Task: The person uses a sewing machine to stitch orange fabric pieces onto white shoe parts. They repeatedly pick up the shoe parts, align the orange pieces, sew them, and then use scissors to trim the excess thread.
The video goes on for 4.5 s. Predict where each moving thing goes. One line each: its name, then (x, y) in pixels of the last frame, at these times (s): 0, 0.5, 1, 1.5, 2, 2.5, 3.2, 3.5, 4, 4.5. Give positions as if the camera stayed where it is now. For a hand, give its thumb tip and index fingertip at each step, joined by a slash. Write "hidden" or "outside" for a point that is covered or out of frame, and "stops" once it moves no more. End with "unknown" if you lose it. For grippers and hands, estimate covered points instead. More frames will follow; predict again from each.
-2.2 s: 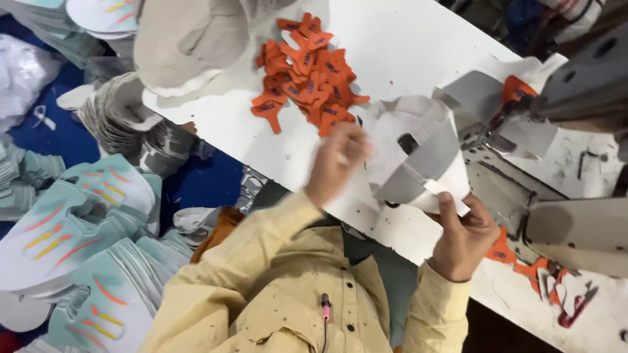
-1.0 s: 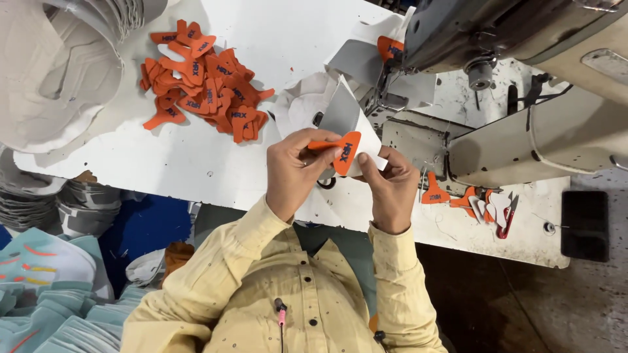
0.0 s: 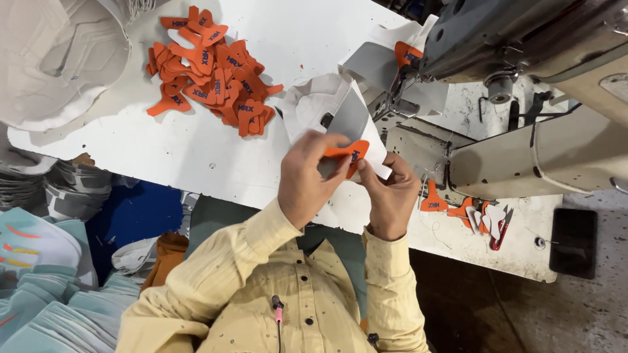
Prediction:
grey and white shoe upper with orange patch: (394, 71) (394, 71) (394, 71) (394, 71) (394, 71) (394, 71) (394, 71) (394, 71) (417, 14) (456, 88)
grey and white shoe upper: (334, 123) (355, 157) (388, 213) (394, 136) (394, 123) (391, 118) (392, 125) (392, 117) (382, 107) (394, 101)
orange HRX patch: (351, 155) (357, 178) (383, 212) (394, 126) (397, 109) (393, 101) (393, 107) (395, 103) (391, 86) (393, 76)
left hand: (350, 157)/(347, 142) (355, 184)/(343, 170) (382, 217)/(380, 184) (393, 134)/(391, 90) (396, 113)/(389, 74) (391, 102)/(387, 67) (385, 107)/(385, 64) (387, 99)/(391, 57) (389, 79)/(410, 46) (390, 71)/(445, 46)
right hand: (362, 162)/(367, 159) (400, 203)/(397, 180) (416, 247)/(388, 203) (428, 161)/(406, 120) (440, 140)/(407, 92) (431, 134)/(408, 90) (427, 141)/(422, 102) (432, 139)/(419, 107) (410, 137)/(410, 108) (397, 126)/(402, 100)

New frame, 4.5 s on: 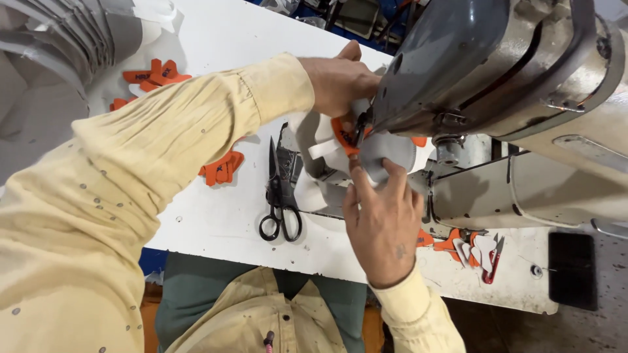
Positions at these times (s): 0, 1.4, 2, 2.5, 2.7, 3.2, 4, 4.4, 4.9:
grey and white shoe upper with orange patch: (410, 145) (353, 73) (317, 95) (314, 107) (307, 109) (307, 109) (278, 139) outside hidden
grey and white shoe upper: (353, 157) (335, 159) (343, 168) (347, 165) (345, 164) (342, 178) (342, 178) (342, 173) (345, 174)
orange HRX patch: (346, 137) (339, 134) (344, 153) (346, 145) (344, 141) (342, 152) (342, 152) (341, 147) (344, 147)
black scissors: (278, 199) (278, 199) (278, 199) (278, 199) (278, 199) (294, 204) (307, 208) (301, 214) (301, 214)
left hand: (346, 129)/(396, 103) (332, 137)/(329, 100) (342, 168)/(321, 130) (351, 160)/(331, 144) (350, 155)/(326, 138) (306, 174)/(292, 156) (261, 168)/(244, 154) (314, 141)/(297, 162) (349, 161)/(347, 144)
right hand: (352, 191)/(355, 165) (387, 163)/(379, 147) (392, 145)/(384, 128) (383, 122)/(384, 110) (423, 149)/(421, 140) (272, 238)/(280, 206) (290, 229)/(298, 223) (331, 246)/(331, 236) (350, 214)/(354, 195)

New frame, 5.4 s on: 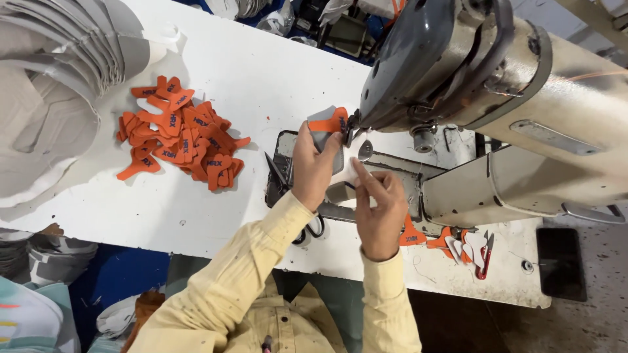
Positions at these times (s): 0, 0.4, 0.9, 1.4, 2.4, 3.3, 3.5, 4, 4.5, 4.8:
grey and white shoe upper: (336, 149) (335, 153) (344, 159) (339, 160) (344, 139) (344, 127) stops
orange HRX patch: (332, 124) (331, 126) (336, 157) (334, 155) (342, 133) stops
grey and white shoe upper: hidden hidden (39, 140) (39, 140) (39, 140) (39, 140) (54, 134) (257, 185) (307, 177) (312, 174)
left hand: (338, 133)/(332, 126) (336, 138)/(332, 130) (324, 178)/(321, 173) (327, 190)/(330, 166) (324, 157)/(330, 147) (230, 148)/(215, 124) (22, 188)/outside (164, 192)/(149, 177) (328, 218)/(320, 192) (333, 211)/(309, 172)
right hand: (362, 185)/(358, 160) (363, 179)/(360, 157) (349, 194)/(363, 158) (370, 163)/(362, 155) (376, 155)/(370, 146) (471, 235)/(482, 215) (400, 248)/(395, 244) (341, 244)/(329, 229) (348, 240)/(352, 216) (354, 220)/(351, 204)

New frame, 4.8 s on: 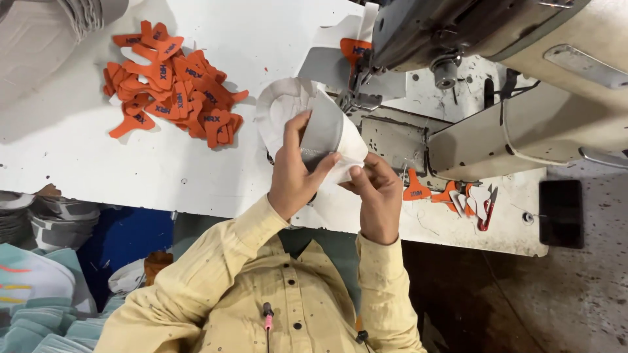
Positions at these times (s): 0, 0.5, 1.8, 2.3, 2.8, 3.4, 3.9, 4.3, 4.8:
grey and white shoe upper: (312, 129) (312, 131) (318, 140) (318, 138) (310, 128) (309, 130) (307, 130) (320, 186) (362, 210)
orange HRX patch: (133, 121) (133, 121) (124, 136) (173, 160) (310, 166) (299, 166) (293, 168) (282, 226) (358, 183)
left hand: (338, 155)/(311, 113) (326, 166)/(310, 168) (166, 122)/(143, 114) (172, 160)/(174, 152) (314, 162)/(312, 153) (314, 162)/(312, 151) (316, 169)/(313, 156) (314, 233)/(317, 193) (350, 213)/(347, 177)
right hand: (359, 167)/(355, 152) (353, 169)/(348, 154) (342, 171)/(345, 163) (346, 165)/(350, 157) (344, 162)/(346, 157) (340, 165)/(342, 158) (328, 170)/(337, 160) (355, 214)/(377, 172) (397, 233)/(361, 194)

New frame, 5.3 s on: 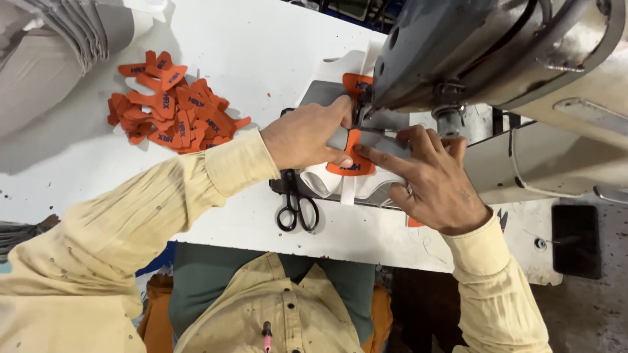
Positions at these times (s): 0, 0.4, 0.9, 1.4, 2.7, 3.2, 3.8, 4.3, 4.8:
grey and white shoe upper: (343, 86) (343, 86) (343, 86) (416, 124) (354, 54) (299, 85) (288, 81) (285, 102) (276, 113)
orange HRX patch: (357, 86) (357, 86) (357, 86) (424, 114) (364, 58) (304, 89) (305, 82) (303, 101) (285, 129)
black scissors: (293, 199) (293, 199) (293, 199) (293, 199) (293, 199) (293, 199) (293, 199) (295, 219) (309, 199)
grey and white shoe upper: (355, 165) (353, 157) (355, 148) (359, 137) (330, 139) (345, 158) (344, 143) (342, 163) (342, 163)
orange HRX patch: (351, 160) (348, 153) (352, 137) (353, 122) (338, 112) (341, 139) (341, 123) (342, 136) (342, 136)
left hand: (350, 164)/(343, 120) (346, 153)/(338, 113) (344, 131)/(348, 94) (348, 105)/(387, 90) (333, 116)/(328, 80) (343, 152)/(319, 130) (345, 131)/(320, 114) (312, 132)/(278, 102) (283, 141)/(254, 124)
right hand: (401, 191)/(363, 148) (399, 180)/(366, 142) (401, 175)/(377, 147) (378, 175)/(370, 136) (391, 145)/(377, 127) (393, 112)/(386, 101) (416, 133)/(420, 122) (294, 223)/(299, 199) (297, 214)/(306, 203)

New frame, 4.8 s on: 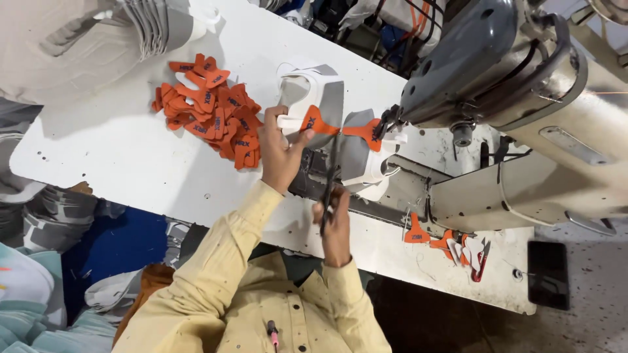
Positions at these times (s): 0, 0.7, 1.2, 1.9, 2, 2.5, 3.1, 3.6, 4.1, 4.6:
grey and white shoe upper: (312, 106) (390, 29) hidden hidden hidden hidden hidden hidden hidden hidden
grey and white shoe upper: (365, 157) (365, 148) (368, 139) (371, 142) (371, 143) (376, 145) (376, 143) (376, 138) (388, 124) (379, 124)
orange HRX patch: (367, 132) (367, 125) (372, 113) (368, 112) (367, 113) (370, 137) (372, 138) (377, 131) (378, 114) (376, 113)
left hand: (314, 131)/(291, 114) (363, 125)/(362, 127) (375, 123)/(374, 114) (340, 129)/(339, 128) (339, 133)/(331, 121) (357, 158)/(361, 143) (368, 175)/(373, 149) (371, 162)/(377, 139) (357, 139)/(367, 126) (342, 141)/(347, 110)
right hand: (317, 199)/(325, 192) (379, 183)/(393, 168) (377, 174)/(380, 155) (403, 159)/(402, 140) (406, 162)/(400, 139) (382, 173)/(397, 140) (412, 145)/(399, 132) (415, 139)/(403, 120) (429, 164)/(424, 147) (538, 223)/(576, 213)

